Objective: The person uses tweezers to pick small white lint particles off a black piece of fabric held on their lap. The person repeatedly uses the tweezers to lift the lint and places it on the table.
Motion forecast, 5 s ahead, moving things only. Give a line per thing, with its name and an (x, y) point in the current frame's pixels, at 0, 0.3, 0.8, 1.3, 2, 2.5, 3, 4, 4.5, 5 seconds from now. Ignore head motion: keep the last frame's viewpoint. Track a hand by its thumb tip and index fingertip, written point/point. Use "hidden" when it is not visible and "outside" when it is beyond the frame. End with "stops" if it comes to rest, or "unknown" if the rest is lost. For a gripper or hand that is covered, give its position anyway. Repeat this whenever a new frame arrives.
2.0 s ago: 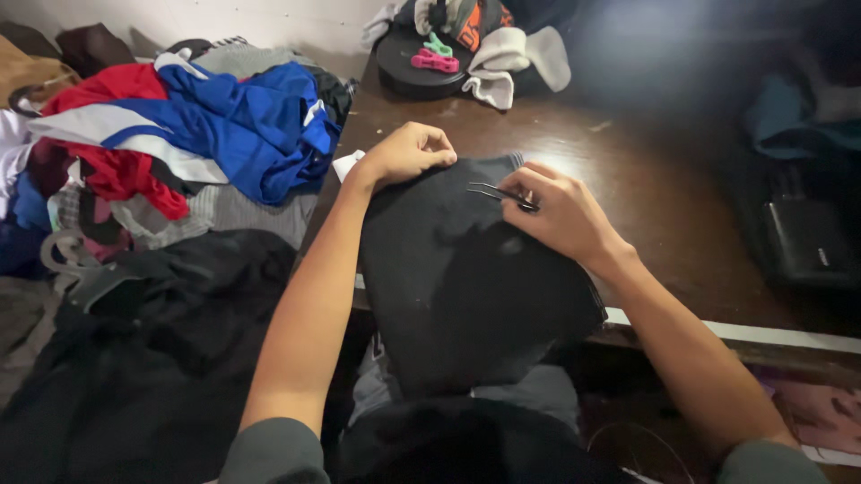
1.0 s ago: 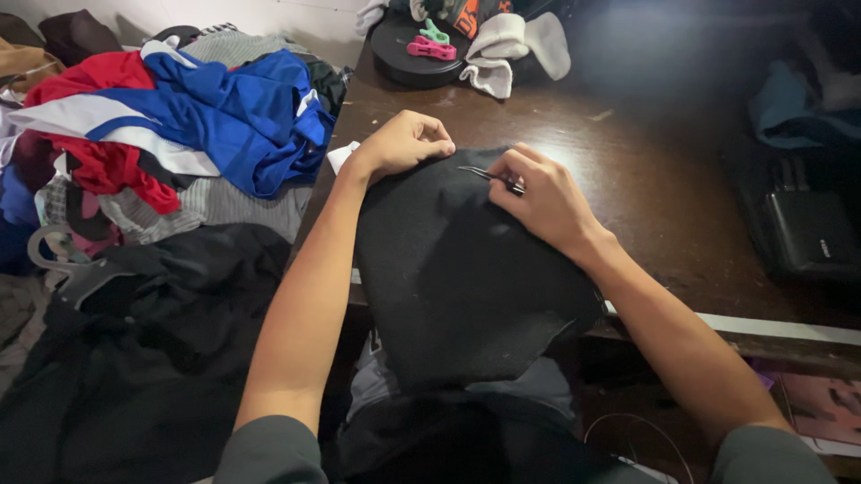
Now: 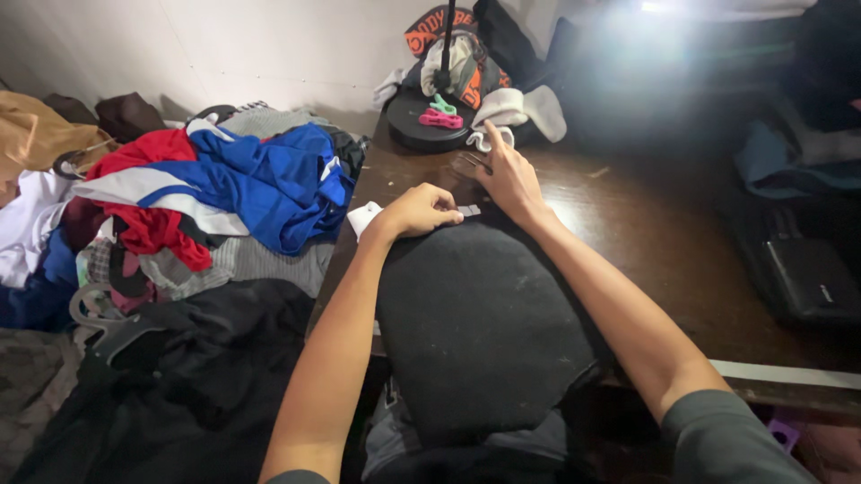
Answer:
metal tweezers: (478, 163) (479, 157) (474, 163) (475, 162) (476, 168) (475, 169) (476, 168) (480, 305) (485, 302) (482, 295)
black piece of fabric: (484, 325) (481, 323) (484, 324) (484, 322) (484, 325) (484, 325) (483, 326) (484, 307) stops
left hand: (457, 219)/(453, 216) (457, 217)/(452, 216) (458, 217)/(453, 215) (459, 216)/(454, 215) (458, 218)/(454, 216) (459, 218)/(453, 218) (457, 218)/(452, 216) (461, 207)/(458, 196) (455, 198)/(451, 192) (408, 281)/(415, 256)
right hand: (480, 168)/(484, 134) (482, 165)/(485, 142) (481, 167)/(482, 153) (482, 169)/(482, 160) (481, 173)/(480, 164) (480, 175)/(480, 166) (478, 172)/(478, 165) (481, 315)/(477, 297) (486, 311)/(481, 295) (484, 303)/(480, 289)

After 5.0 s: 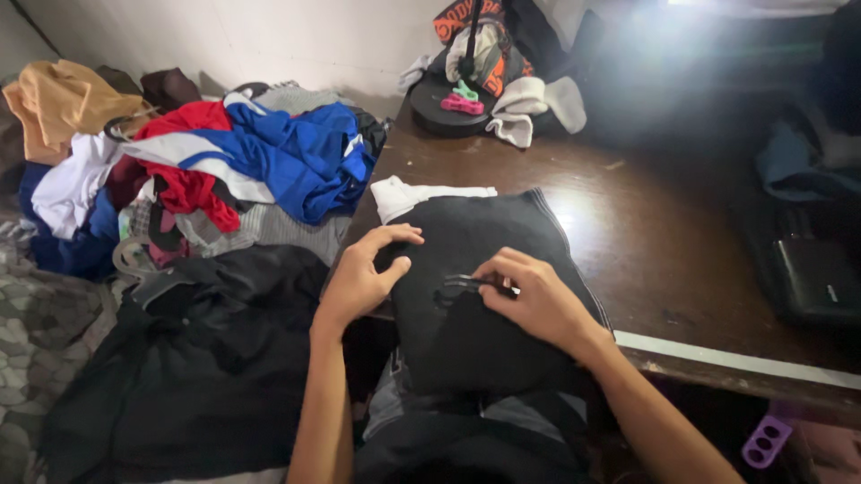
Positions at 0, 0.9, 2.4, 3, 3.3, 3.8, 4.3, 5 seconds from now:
metal tweezers: (482, 282) (475, 281) (474, 284) (474, 286) (482, 281) (520, 178) (528, 148) (501, 143)
left hand: (409, 263)/(418, 239) (411, 291)/(424, 234) (409, 293)/(424, 241) (408, 295)/(424, 244) (409, 298)/(424, 248) (413, 211)/(414, 196) (447, 159)/(448, 160) (445, 166)/(446, 168)
right hand: (483, 290)/(480, 276) (479, 287)/(477, 277) (479, 294)/(478, 280) (477, 291)/(475, 282) (484, 284)/(483, 273) (522, 181)/(522, 174) (526, 150)/(528, 146) (508, 145)/(512, 142)

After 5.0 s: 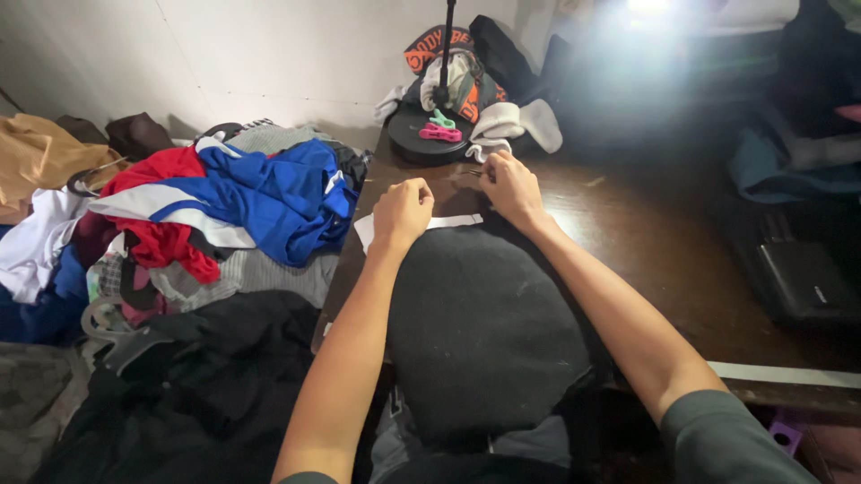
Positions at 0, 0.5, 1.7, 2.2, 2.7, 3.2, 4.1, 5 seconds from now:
metal tweezers: (478, 173) (479, 176) (499, 197) (498, 199) (499, 201) stops
right hand: (484, 175)/(488, 172) (485, 178)/(484, 161) (501, 203)/(498, 194) (500, 206)/(496, 194) (499, 208)/(497, 197) stops

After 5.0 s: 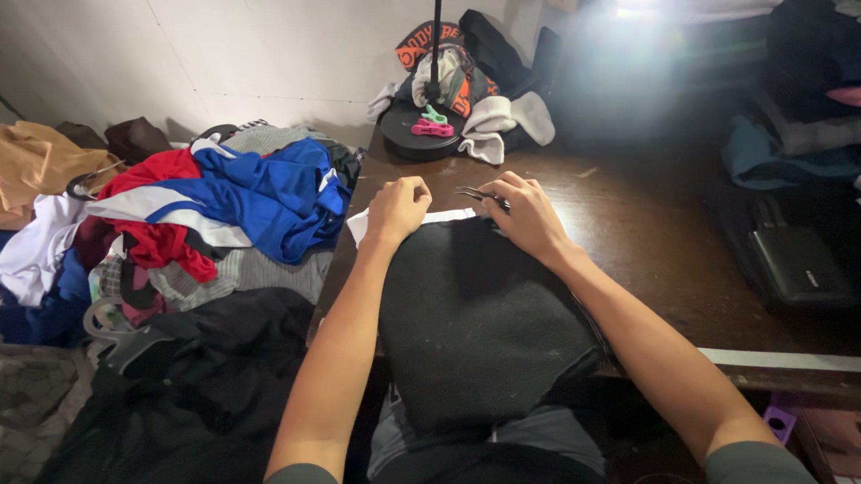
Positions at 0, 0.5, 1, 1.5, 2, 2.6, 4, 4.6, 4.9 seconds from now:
metal tweezers: (484, 196) (484, 197) (484, 196) (484, 196) (483, 197) (483, 197) (559, 255) (538, 297) (531, 298)
left hand: (424, 196)/(425, 198) (426, 196)/(426, 197) (426, 196)/(427, 197) (427, 197)/(428, 198) (427, 198)/(428, 199) (426, 199)/(428, 199) (451, 201)/(434, 202) (453, 214)/(444, 208) (453, 214)/(443, 208)
right hand: (486, 202)/(483, 192) (486, 201)/(481, 192) (486, 202)/(482, 191) (486, 202)/(482, 192) (485, 203)/(482, 193) (485, 204)/(481, 193) (545, 254)/(543, 245) (541, 303)/(540, 292) (531, 304)/(536, 296)

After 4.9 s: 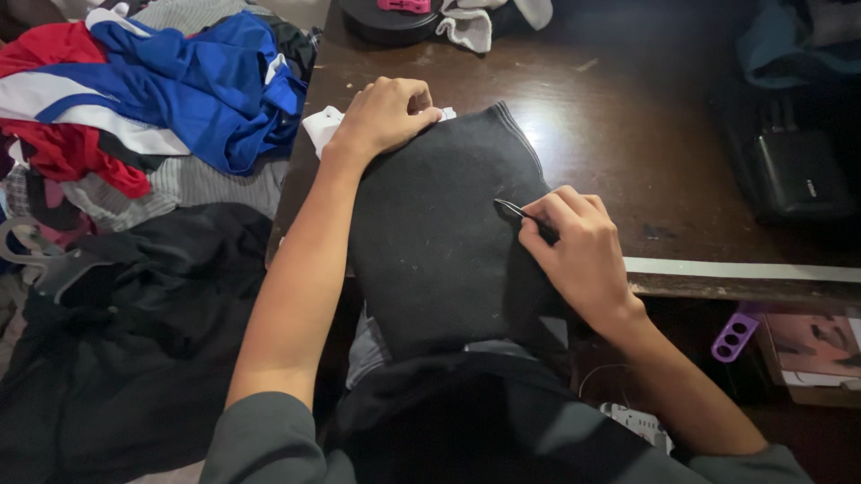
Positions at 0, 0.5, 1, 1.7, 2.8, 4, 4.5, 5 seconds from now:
metal tweezers: (525, 215) (535, 215) (538, 212) (508, 60) (479, 59) (466, 63) (462, 62) (466, 54)
black piece of fabric: (455, 233) (459, 234) (462, 234) (469, 235) (468, 239) stops
right hand: (525, 222)/(530, 213) (534, 223)/(539, 209) (536, 221)/(542, 211) (502, 61)/(505, 61) (484, 57)/(492, 59) (466, 68)/(466, 53) (468, 69)/(468, 59) (471, 66)/(471, 40)

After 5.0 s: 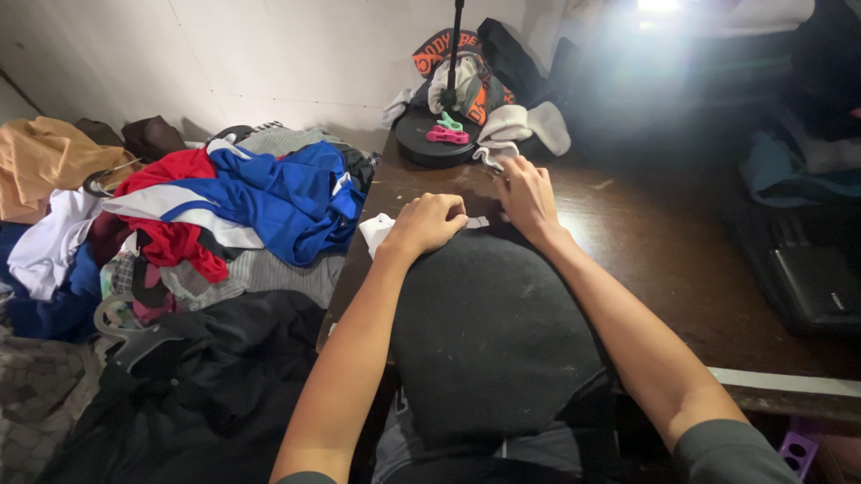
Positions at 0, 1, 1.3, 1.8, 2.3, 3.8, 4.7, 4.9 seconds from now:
metal tweezers: (494, 171) (496, 174) (496, 175) (494, 178) (494, 178) (494, 178) (567, 230) (562, 232)
right hand: (498, 180)/(498, 160) (502, 182)/(500, 176) (501, 182)/(499, 175) (500, 184)/(499, 177) (500, 185)/(499, 179) (499, 185)/(498, 177) (573, 233)/(569, 225) (569, 238)/(564, 228)

